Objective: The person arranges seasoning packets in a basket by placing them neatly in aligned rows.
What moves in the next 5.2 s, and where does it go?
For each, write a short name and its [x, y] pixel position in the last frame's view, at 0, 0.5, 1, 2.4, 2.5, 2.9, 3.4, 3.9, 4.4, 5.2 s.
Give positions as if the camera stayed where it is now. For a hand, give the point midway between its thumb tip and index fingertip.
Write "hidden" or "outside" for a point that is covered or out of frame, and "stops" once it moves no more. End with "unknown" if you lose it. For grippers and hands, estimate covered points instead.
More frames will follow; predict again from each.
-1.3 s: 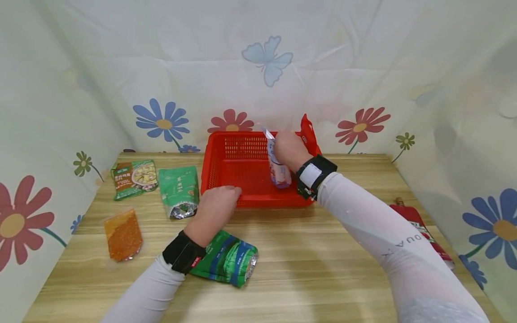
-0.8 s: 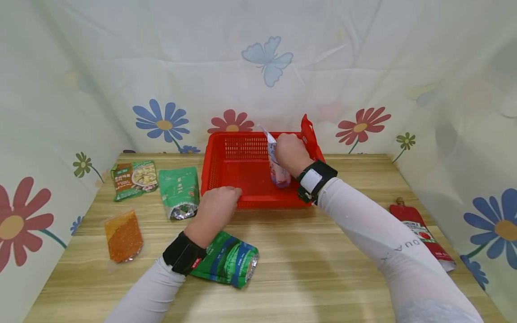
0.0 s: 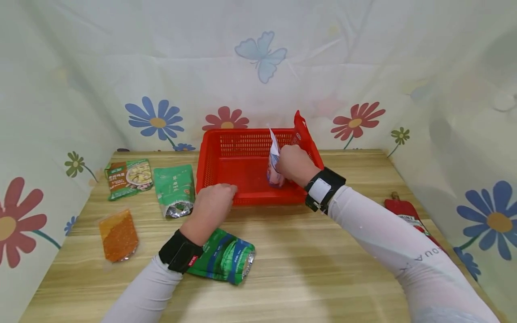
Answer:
left hand: [239, 198] [239, 198] [239, 197] [239, 197] [238, 197] [238, 198] [239, 199] [219, 200] [197, 225] [195, 233]
right hand: [279, 168] [282, 167] [283, 168] [295, 188] [294, 192] stops

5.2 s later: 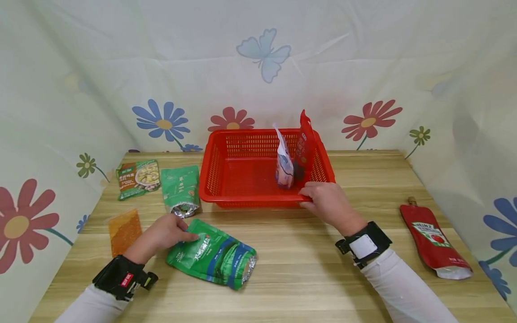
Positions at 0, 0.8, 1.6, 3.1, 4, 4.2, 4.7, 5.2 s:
dark green pouch with blue stripes: [213, 255] [212, 254] [214, 255] [223, 233] [242, 227] [245, 225] [248, 223] [255, 208]
left hand: [198, 234] [210, 239] [211, 236] [227, 217] [245, 215] [248, 214] [250, 207] [242, 189]
right hand: [301, 199] [300, 199] [299, 199] [295, 199] [246, 230] [245, 231] [247, 227] [254, 217]

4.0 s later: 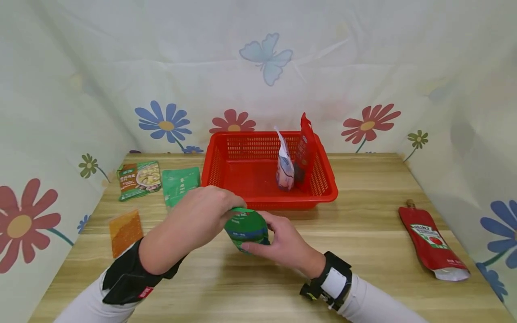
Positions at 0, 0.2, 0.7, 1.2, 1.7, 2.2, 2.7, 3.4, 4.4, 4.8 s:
dark green pouch with blue stripes: [246, 226] [248, 225] [251, 222] [258, 208] [261, 197] [254, 189] [253, 188] [248, 202] [250, 199] [252, 169]
left hand: [247, 215] [249, 214] [251, 207] [244, 190] [277, 192] [277, 201] [266, 196] [252, 204] [258, 190] [262, 153]
right hand: [248, 230] [246, 231] [248, 227] [255, 218] [262, 217] [259, 216] [256, 218] [290, 206] [301, 202] [301, 203]

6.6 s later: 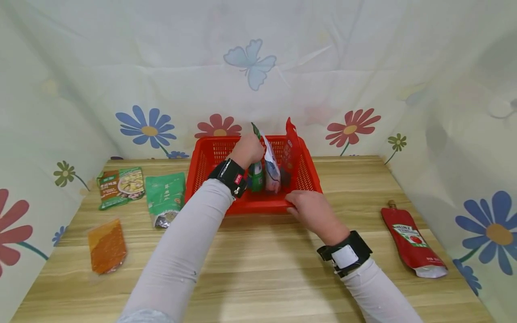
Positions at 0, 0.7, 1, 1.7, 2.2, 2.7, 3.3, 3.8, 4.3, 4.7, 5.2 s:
left hand: [264, 152] [266, 157] [264, 161] [265, 166] [265, 169] [239, 155] [176, 177] [175, 206] [174, 202] [170, 193] [173, 195]

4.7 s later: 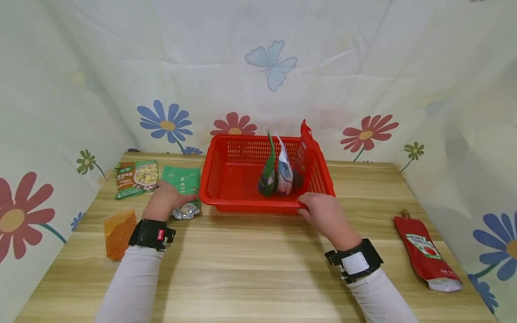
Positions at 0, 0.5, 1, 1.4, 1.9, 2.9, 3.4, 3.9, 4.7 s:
light green salt pouch: [182, 188] [183, 188] [183, 189] [178, 190] [166, 184] [221, 184] [266, 197] [273, 201] [285, 199]
left hand: [184, 188] [186, 190] [190, 200] [180, 198] [170, 192] [213, 193] [257, 208] [263, 214] [258, 210]
right hand: [298, 206] [298, 206] [298, 206] [298, 206] [298, 205] [277, 207] [265, 208] [269, 206] [279, 202]

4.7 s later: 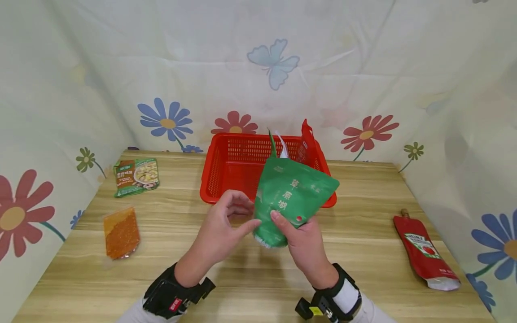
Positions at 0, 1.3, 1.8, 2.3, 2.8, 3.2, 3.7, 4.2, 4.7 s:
light green salt pouch: [289, 198] [277, 182] [267, 179] [257, 193] [253, 194] [251, 197] [247, 191] [243, 160] [248, 158]
left hand: [259, 209] [301, 184] [280, 187] [265, 197] [259, 202] [258, 202] [253, 191] [252, 148] [259, 141]

